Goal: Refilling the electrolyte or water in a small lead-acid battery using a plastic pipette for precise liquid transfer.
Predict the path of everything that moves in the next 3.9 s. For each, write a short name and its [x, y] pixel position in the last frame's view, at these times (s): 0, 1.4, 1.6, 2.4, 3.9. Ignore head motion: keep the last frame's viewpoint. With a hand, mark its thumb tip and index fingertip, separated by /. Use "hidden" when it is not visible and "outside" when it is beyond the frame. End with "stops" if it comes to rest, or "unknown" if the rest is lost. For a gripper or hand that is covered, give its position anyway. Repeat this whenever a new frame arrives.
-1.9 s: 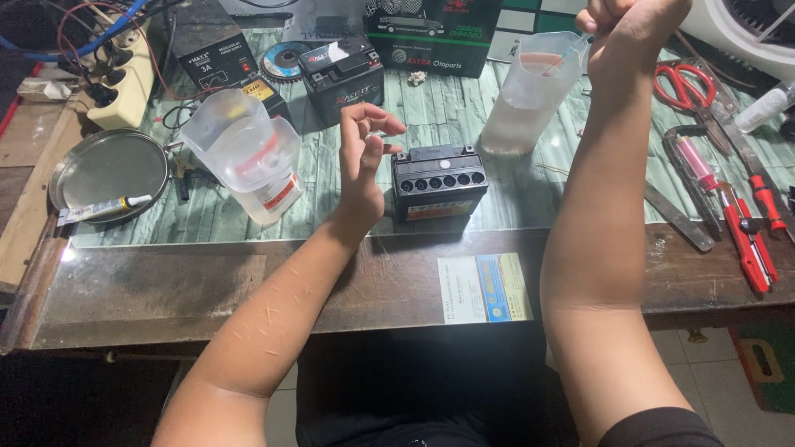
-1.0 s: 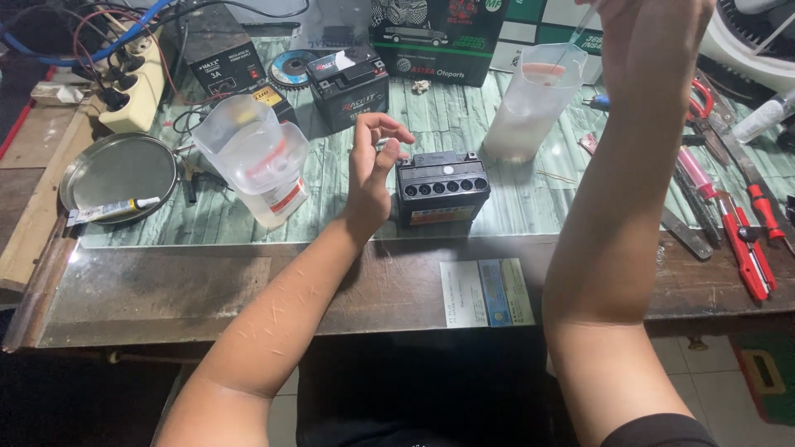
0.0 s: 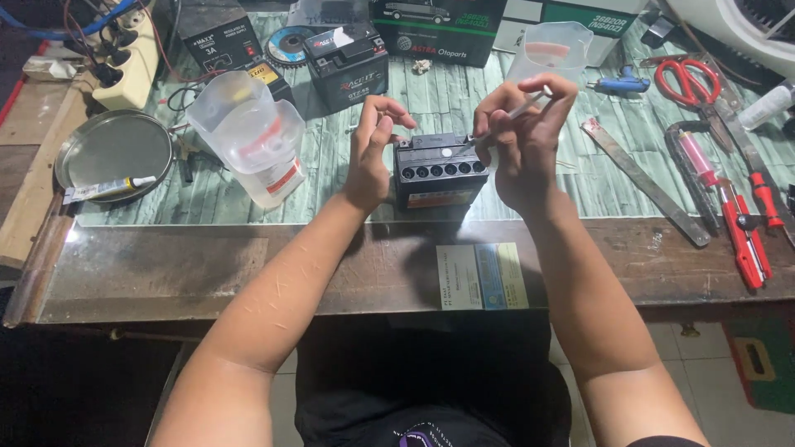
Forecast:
plastic syringe pipette: [509, 117] [458, 135] stops
right hand: [500, 115]/[521, 100] [448, 157]/[464, 127] [448, 164]/[465, 131] [451, 159]/[465, 127] [454, 146]/[461, 149]

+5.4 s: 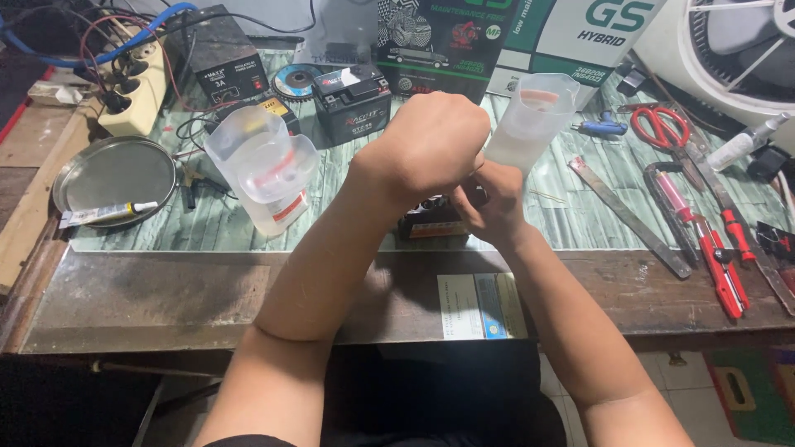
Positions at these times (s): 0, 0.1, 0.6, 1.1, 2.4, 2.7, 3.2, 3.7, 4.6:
left hand: [468, 147]/[459, 153] [467, 143]/[458, 152] [468, 133]/[465, 146] [479, 141]/[468, 135] [494, 134]/[472, 127] [495, 129]/[471, 123] [494, 121]/[474, 119] [493, 114]/[475, 121] [510, 101]/[484, 106]

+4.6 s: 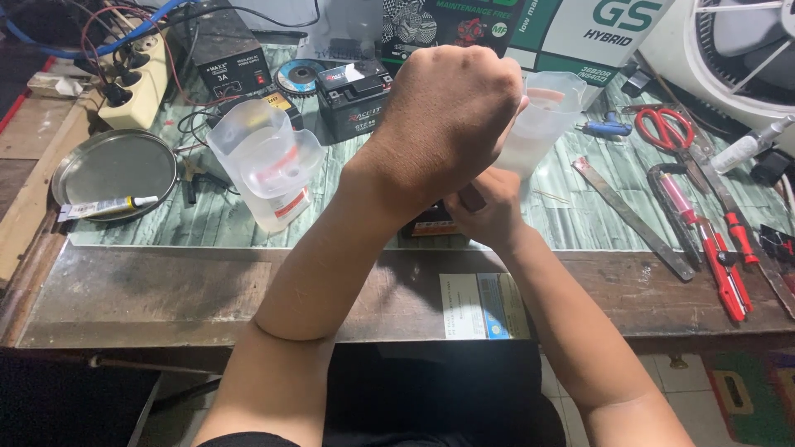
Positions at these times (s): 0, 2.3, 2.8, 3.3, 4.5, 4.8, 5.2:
plastic syringe pipette: hidden [671, 11] [659, 10] [633, 19] [499, 107] [472, 132] [459, 140]
right hand: [454, 183]/[469, 198] [656, 4]/outside [646, 1]/outside [626, 11]/[679, 2] [486, 92]/[505, 77] [451, 136]/[486, 112] [445, 147]/[472, 118]

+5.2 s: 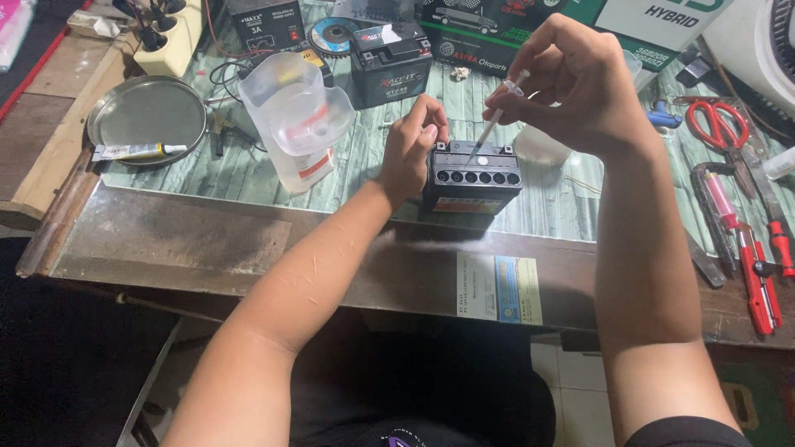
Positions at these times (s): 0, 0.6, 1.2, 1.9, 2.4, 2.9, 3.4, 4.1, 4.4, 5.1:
plastic syringe pipette: [503, 103] [487, 127] [478, 142] [476, 146] [480, 138] [477, 139] [478, 136] [476, 135] [472, 145] [476, 154]
left hand: [432, 128]/[444, 128] [442, 133]/[448, 129] [478, 153]/[472, 153] [474, 145]/[476, 154] [479, 141]/[482, 154] [475, 138]/[481, 152] [475, 137]/[478, 152] [478, 140]/[478, 148] [474, 132]/[486, 127] [489, 155]/[499, 148]
right hand: [487, 110]/[520, 80] [476, 144]/[494, 108] [471, 144]/[503, 128] [477, 122]/[516, 141] [479, 115]/[526, 136] [488, 107]/[530, 132] [500, 104]/[541, 122] [511, 109]/[531, 126] [490, 110]/[521, 129] [488, 134]/[534, 134]

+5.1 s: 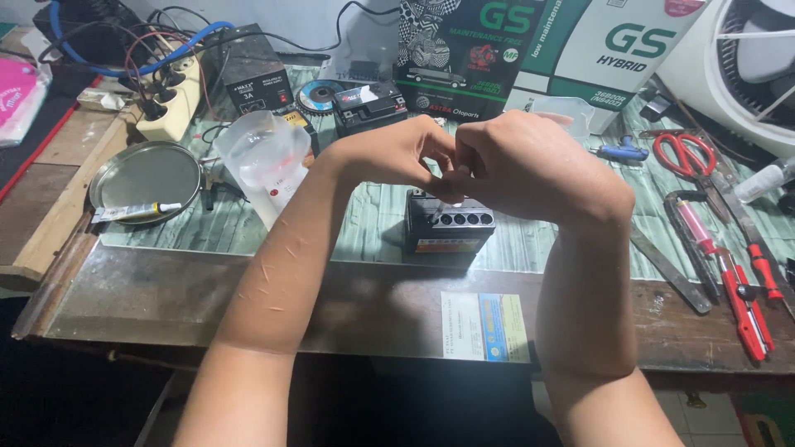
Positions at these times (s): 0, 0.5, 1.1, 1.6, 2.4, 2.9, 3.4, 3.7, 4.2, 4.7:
plastic syringe pipette: [443, 201] [439, 200] [438, 195] [434, 194] [440, 194] [447, 183] [448, 183] [449, 180] [449, 178] [451, 173]
left hand: [457, 202]/[465, 195] [460, 193]/[433, 198] [441, 194]/[441, 207] [436, 189]/[433, 202] [459, 193]/[464, 190] [462, 199]/[459, 187] [459, 198]/[475, 186] [459, 197]/[477, 181] [455, 198]/[471, 178] [456, 196]/[481, 169]
right hand: [453, 183]/[495, 181] [457, 171]/[507, 177] [452, 174]/[500, 182] [436, 163]/[493, 175] [439, 161]/[490, 163] [440, 157]/[494, 163] [455, 151]/[486, 160] [465, 144]/[483, 154] [452, 143]/[490, 146] [454, 136]/[486, 141]

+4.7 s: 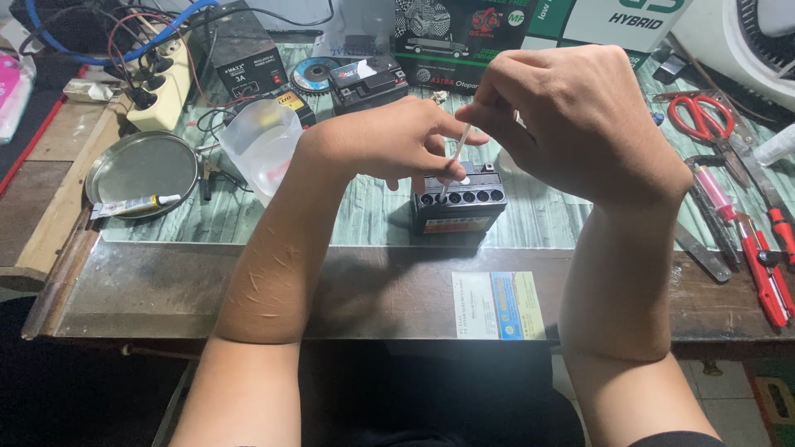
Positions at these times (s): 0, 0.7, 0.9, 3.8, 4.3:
plastic syringe pipette: [458, 149] [471, 116] [466, 81] [612, 30] [616, 24]
left hand: [465, 174]/[489, 144] [460, 150]/[443, 159] [464, 110]/[458, 117] [478, 117]/[454, 43] [475, 116]/[453, 61]
right hand: [460, 108]/[495, 112] [468, 79]/[510, 82] [471, 71]/[530, 19] outside/[635, 2] outside/[640, 11]

